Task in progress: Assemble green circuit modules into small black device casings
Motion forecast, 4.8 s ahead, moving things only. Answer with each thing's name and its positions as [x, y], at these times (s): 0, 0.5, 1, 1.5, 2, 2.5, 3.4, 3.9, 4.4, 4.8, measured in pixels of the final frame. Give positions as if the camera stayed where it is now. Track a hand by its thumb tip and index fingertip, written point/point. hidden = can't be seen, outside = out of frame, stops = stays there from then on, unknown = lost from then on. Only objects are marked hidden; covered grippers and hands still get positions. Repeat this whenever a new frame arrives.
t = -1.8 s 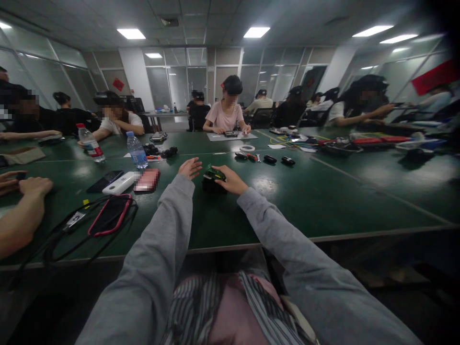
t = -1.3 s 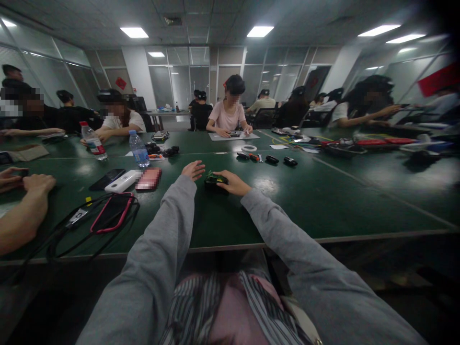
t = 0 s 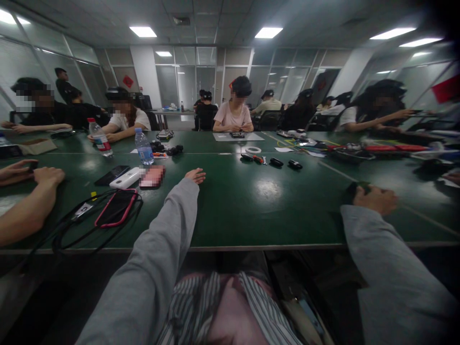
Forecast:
green circuit board module: hidden [339, 173] [215, 176] [220, 176] stops
small black device casing: hidden [337, 175] [212, 176] [219, 177] stops
left hand: [200, 168]/[203, 170] [206, 168]/[208, 170] [217, 169]/[213, 169] [220, 173]/[212, 168] [220, 175]/[213, 165] [222, 180]/[215, 165] [224, 181]/[219, 162] [221, 180]/[217, 162] stops

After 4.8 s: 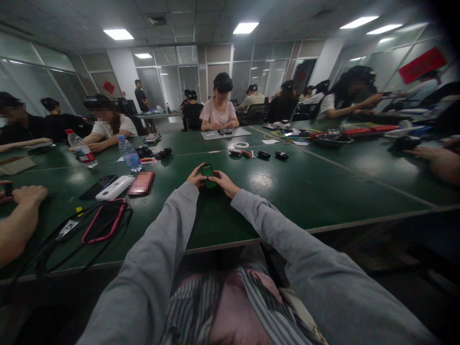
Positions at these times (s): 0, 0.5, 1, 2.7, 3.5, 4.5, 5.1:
green circuit board module: [208, 173] [208, 173] [208, 175] hidden [200, 178] [192, 175] [194, 176]
right hand: [209, 178]/[210, 172] [209, 178]/[214, 170] [208, 178]/[214, 171] [205, 176]/[209, 171] [212, 170]/[217, 168] [213, 168]/[216, 168] [211, 171]/[211, 169]

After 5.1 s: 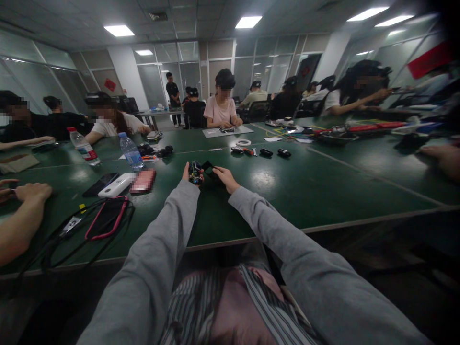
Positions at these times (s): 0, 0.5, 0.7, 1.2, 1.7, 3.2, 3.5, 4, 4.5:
green circuit board module: [195, 173] [196, 173] [197, 172] [195, 171] [190, 169] [197, 165] [207, 161] [213, 156] [217, 160]
small black device casing: [211, 173] [211, 175] [212, 177] [213, 178] [213, 179] [225, 175] stops
left hand: [188, 163]/[199, 166] [189, 161]/[203, 161] [189, 161]/[203, 160] [187, 160]/[202, 158] [181, 159]/[194, 156] [188, 156]/[198, 156] [193, 152]/[200, 151] [189, 152]/[200, 152] [187, 155]/[198, 155]
right hand: [213, 169]/[212, 167] [212, 170]/[210, 168] [210, 170]/[209, 169] [211, 173]/[209, 170] [215, 171]/[213, 170] [203, 176]/[202, 159] [205, 172]/[213, 152] [209, 164]/[216, 151] [215, 167]/[219, 155]

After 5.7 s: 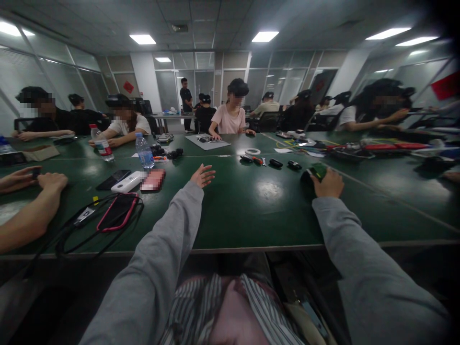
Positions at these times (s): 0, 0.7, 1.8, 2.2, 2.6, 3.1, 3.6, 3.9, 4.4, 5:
green circuit board module: [317, 172] [332, 177] [315, 176] [239, 168] [209, 177] [210, 178] stops
small black device casing: [308, 184] [321, 184] [312, 178] [238, 169] [207, 178] [209, 180] [210, 184] stops
left hand: [203, 164]/[211, 167] [203, 164]/[212, 167] [205, 166]/[213, 171] [212, 170]/[212, 173] stops
right hand: [313, 176]/[328, 169] [330, 180]/[340, 172] [314, 179]/[323, 173] [240, 173]/[243, 163] [208, 181]/[211, 173] [217, 175]/[216, 178] [218, 181]/[216, 179] stops

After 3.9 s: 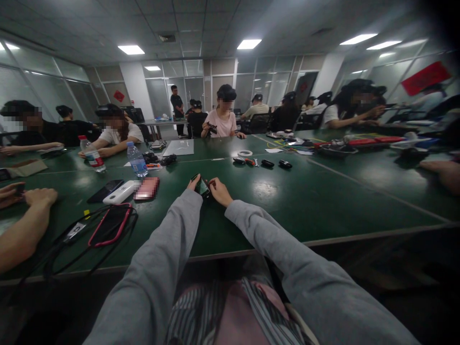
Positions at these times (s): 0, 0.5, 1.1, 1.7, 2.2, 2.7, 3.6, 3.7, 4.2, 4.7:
small black device casing: [204, 190] [204, 189] [203, 189] [204, 189] [206, 186] [208, 183] [206, 184] [206, 184] [215, 179] [216, 177]
left hand: [200, 175]/[200, 175] [202, 175]/[201, 176] [203, 175]/[202, 176] [203, 175]/[201, 174] [201, 172]/[203, 170] [202, 174]/[212, 175] [198, 173]/[211, 177] [198, 173]/[210, 177] [196, 173]/[204, 175] [194, 172]/[203, 175]
right hand: [211, 185]/[209, 184] [212, 186]/[209, 185] [212, 186]/[209, 185] [210, 184]/[210, 183] [210, 178]/[207, 182] [209, 179]/[213, 178] [206, 183]/[208, 180] [206, 182]/[209, 179] [218, 172]/[216, 176] [219, 172]/[216, 176]

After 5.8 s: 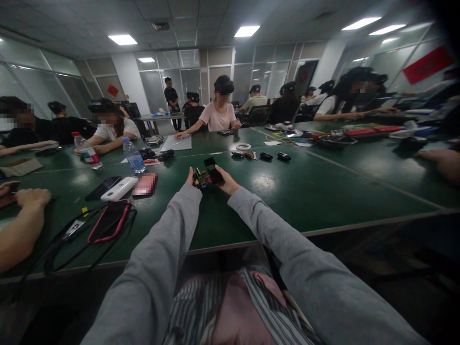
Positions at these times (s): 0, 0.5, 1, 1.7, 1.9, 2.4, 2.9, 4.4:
small black device casing: [213, 172] [212, 174] [210, 176] [210, 178] [210, 178] [210, 178] [211, 179] [222, 179]
right hand: [216, 166]/[212, 172] [215, 170]/[214, 171] [215, 173]/[214, 173] [214, 174]/[213, 173] [214, 174]/[214, 173] [214, 174]/[215, 172] [214, 175]/[215, 172] [199, 184]/[196, 174]

